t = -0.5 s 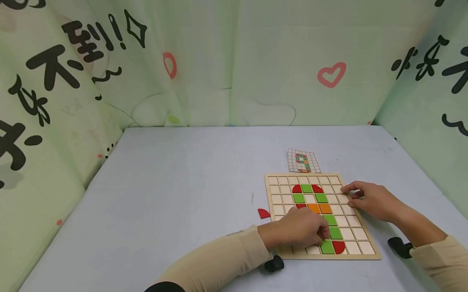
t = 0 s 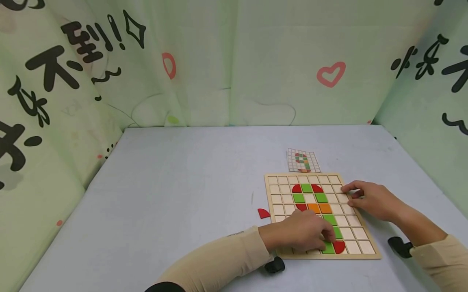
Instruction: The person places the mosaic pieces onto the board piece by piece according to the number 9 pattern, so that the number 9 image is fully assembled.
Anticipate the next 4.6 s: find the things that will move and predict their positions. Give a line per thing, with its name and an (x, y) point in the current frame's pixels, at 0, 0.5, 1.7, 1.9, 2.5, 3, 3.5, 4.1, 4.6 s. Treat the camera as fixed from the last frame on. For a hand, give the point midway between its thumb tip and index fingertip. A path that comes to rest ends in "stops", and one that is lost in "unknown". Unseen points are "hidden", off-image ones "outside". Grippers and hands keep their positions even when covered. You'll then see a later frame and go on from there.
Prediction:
left hand: (337, 243) (334, 243) (296, 218) (290, 216) (272, 211) (273, 213) (272, 212) stops

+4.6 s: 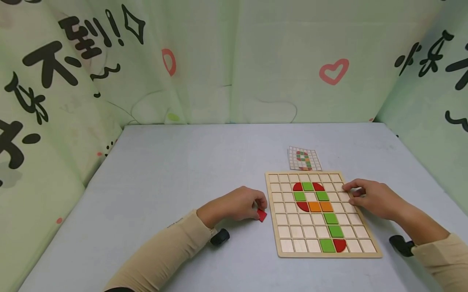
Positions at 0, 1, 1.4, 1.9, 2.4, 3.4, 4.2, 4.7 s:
red quarter-circle mosaic piece: (262, 215) (263, 217) (263, 217) (268, 219) (289, 227) (308, 239) (312, 245) (316, 246)

